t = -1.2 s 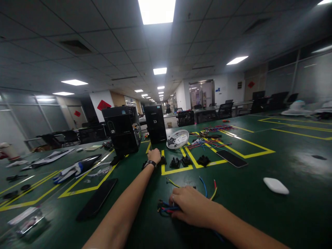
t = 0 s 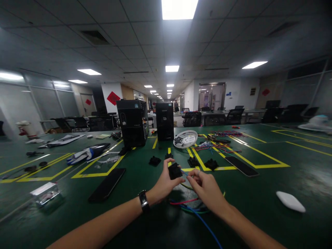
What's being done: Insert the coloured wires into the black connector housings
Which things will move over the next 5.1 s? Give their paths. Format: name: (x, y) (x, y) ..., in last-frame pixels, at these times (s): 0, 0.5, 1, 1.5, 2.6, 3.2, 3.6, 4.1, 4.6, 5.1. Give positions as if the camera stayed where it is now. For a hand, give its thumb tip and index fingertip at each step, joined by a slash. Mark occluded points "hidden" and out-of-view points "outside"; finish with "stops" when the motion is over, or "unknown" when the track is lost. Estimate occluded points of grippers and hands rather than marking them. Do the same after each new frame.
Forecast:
black connector housing: (175, 171) (176, 172) (173, 171) (169, 153) hidden (180, 158) stops
black connector housing: (193, 162) (193, 162) (193, 162) (193, 162) (193, 156) (171, 171) (172, 173) (173, 173) (173, 174) (172, 171)
red wire: (183, 203) (183, 203) (183, 203) (183, 203) (186, 206) (189, 173) (183, 175) (184, 179) (182, 180) (178, 184)
blue wire: (187, 175) (183, 180) (180, 183) hidden (211, 191) stops
left hand: (183, 179)/(175, 161) (180, 173)/(178, 165) (178, 171)/(177, 165) (158, 142)/(164, 144) (195, 159)/(192, 157) (177, 172)/(174, 161) (180, 177)/(176, 163) (176, 179)/(175, 163) (174, 175)/(174, 164) (176, 170)/(176, 165)
right hand: (188, 176)/(188, 181) (186, 183)/(185, 185) (184, 186)/(183, 192) (194, 168)/(191, 174) (188, 210)/(188, 207) (189, 177)/(188, 179) (188, 178)/(188, 181) (187, 181)/(187, 184) (187, 181)/(187, 187) (183, 187)/(184, 192)

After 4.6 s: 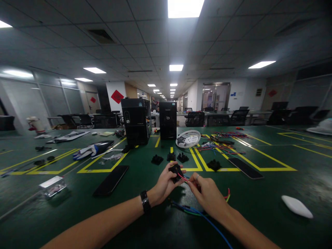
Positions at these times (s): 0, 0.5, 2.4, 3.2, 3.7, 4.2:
black connector housing: (176, 173) (175, 171) (198, 160) stops
black connector housing: (214, 165) (214, 165) (214, 165) (212, 163) (221, 169) (232, 176)
red wire: (185, 179) (182, 183) (219, 172) stops
long blue wire: (213, 225) (213, 225) hidden (213, 189) (223, 180) (235, 164)
left hand: (177, 174)/(176, 163) (179, 169)/(178, 165) (201, 148)/(199, 145) (210, 168)/(210, 162) (216, 168)/(214, 164) (237, 189)/(234, 177)
right hand: (189, 181)/(190, 186) (185, 187)/(186, 191) (188, 220)/(187, 209) (199, 171)/(198, 177) (220, 154)/(218, 161) (236, 147)/(232, 152)

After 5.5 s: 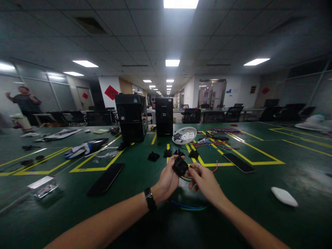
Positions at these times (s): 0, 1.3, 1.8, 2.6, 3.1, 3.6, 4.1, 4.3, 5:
black connector housing: (154, 156) (154, 156) (154, 156) (154, 156) (154, 156) (154, 156) (155, 153) (161, 153) (170, 156)
black connector housing: (168, 153) (168, 153) (168, 153) (168, 153) (168, 153) (168, 153) (168, 153) (168, 153) (175, 159)
black connector housing: (180, 166) (180, 167) (180, 169) (181, 170) (147, 139) (192, 159) (199, 152) (195, 151) (199, 157)
left hand: (175, 158)/(179, 156) (180, 171)/(179, 159) (181, 173)/(179, 159) (181, 169)/(181, 162) (143, 136)/(151, 136) (186, 150)/(189, 151) (156, 155)/(156, 150) (160, 154)/(163, 145) (171, 160)/(171, 153)

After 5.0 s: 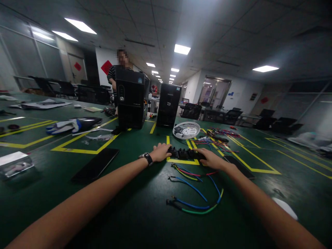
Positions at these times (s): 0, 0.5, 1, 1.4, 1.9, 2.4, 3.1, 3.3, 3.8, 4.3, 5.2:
black connector housing: (171, 150) (172, 155) (159, 166) (158, 167) (163, 166) (165, 169) (171, 171) (177, 163) (159, 140) (167, 138) (162, 150)
black connector housing: (176, 154) (186, 155) (186, 155) (186, 155) (186, 155) (186, 155) (186, 155) (186, 155) (186, 155) (186, 155) (162, 162)
black connector housing: (191, 154) (205, 157) stops
black connector housing: (200, 156) (215, 159) stops
blue wire: (192, 205) (176, 202) (179, 204) (175, 183) (169, 176) (170, 181) (182, 178) (184, 179) (191, 177) (194, 187) (208, 235)
green wire with yellow end: (205, 212) (205, 212) (205, 212) (205, 212) (205, 212) (205, 212) (205, 212) (205, 212) (205, 212) (192, 213) (217, 155)
left hand: (171, 155)/(172, 147) (171, 160)/(172, 151) (166, 175)/(160, 159) (167, 178)/(160, 160) (165, 178)/(164, 161) (163, 180)/(167, 165) (175, 181)/(180, 163) (177, 154)/(182, 153) (157, 132)/(160, 132) (176, 141)/(173, 137) (172, 176)/(162, 156)
right hand: (202, 161)/(193, 149) (182, 208)/(181, 200) (182, 207)/(180, 202) (181, 191)/(183, 194) (171, 175)/(175, 185) (172, 181)/(176, 190) (173, 181)/(171, 192) (176, 174)/(173, 188) (184, 173)/(185, 174) (180, 205)/(179, 202) (205, 161)/(199, 155)

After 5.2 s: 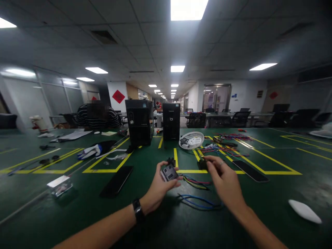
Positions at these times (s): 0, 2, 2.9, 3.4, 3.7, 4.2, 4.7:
black connector housing: (169, 173) (177, 167) (196, 155) (190, 157) (192, 157) (186, 163) (186, 163)
green wire with yellow end: (206, 159) (179, 181) (202, 163) hidden hidden hidden hidden
left hand: (178, 183)/(167, 167) (174, 161)/(179, 160) (187, 145)/(192, 146) (188, 148)/(191, 152) (190, 153)/(192, 154) (197, 153)/(194, 149) (205, 167)/(203, 159)
right hand: (203, 166)/(198, 162) (184, 183)/(180, 185) (203, 166)/(200, 166) (195, 181)/(192, 185) (194, 188)/(190, 193) (192, 192)/(190, 195) (190, 203)/(188, 198)

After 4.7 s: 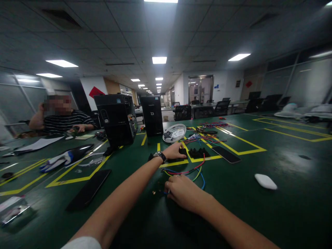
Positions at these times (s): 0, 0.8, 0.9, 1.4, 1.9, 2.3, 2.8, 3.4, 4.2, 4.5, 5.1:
black connector housing: (183, 151) (144, 171) (143, 171) (144, 173) (145, 173) (146, 173) (146, 140) (184, 146) hidden hidden (179, 153)
black connector housing: (194, 153) (194, 153) (194, 153) (194, 153) (194, 153) (194, 153) (194, 153) (194, 153) (194, 153) (195, 151) (158, 163)
left hand: (186, 156)/(184, 150) (149, 173)/(145, 162) (145, 169)/(144, 163) (148, 178)/(146, 165) (150, 179)/(145, 165) (150, 176)/(149, 165) (133, 128)/(137, 126) (183, 140)/(183, 143) (189, 146)/(188, 143) (196, 158)/(195, 151) (164, 173)/(158, 157)
right hand: (170, 194)/(168, 190) (177, 159)/(176, 160) (171, 165)/(170, 166) (161, 182)/(153, 175) (159, 185)/(150, 177) (160, 189)/(151, 182) (170, 162)/(168, 164) (171, 194)/(170, 189) (181, 211)/(177, 212) (184, 203)/(175, 201) (183, 170)/(174, 169)

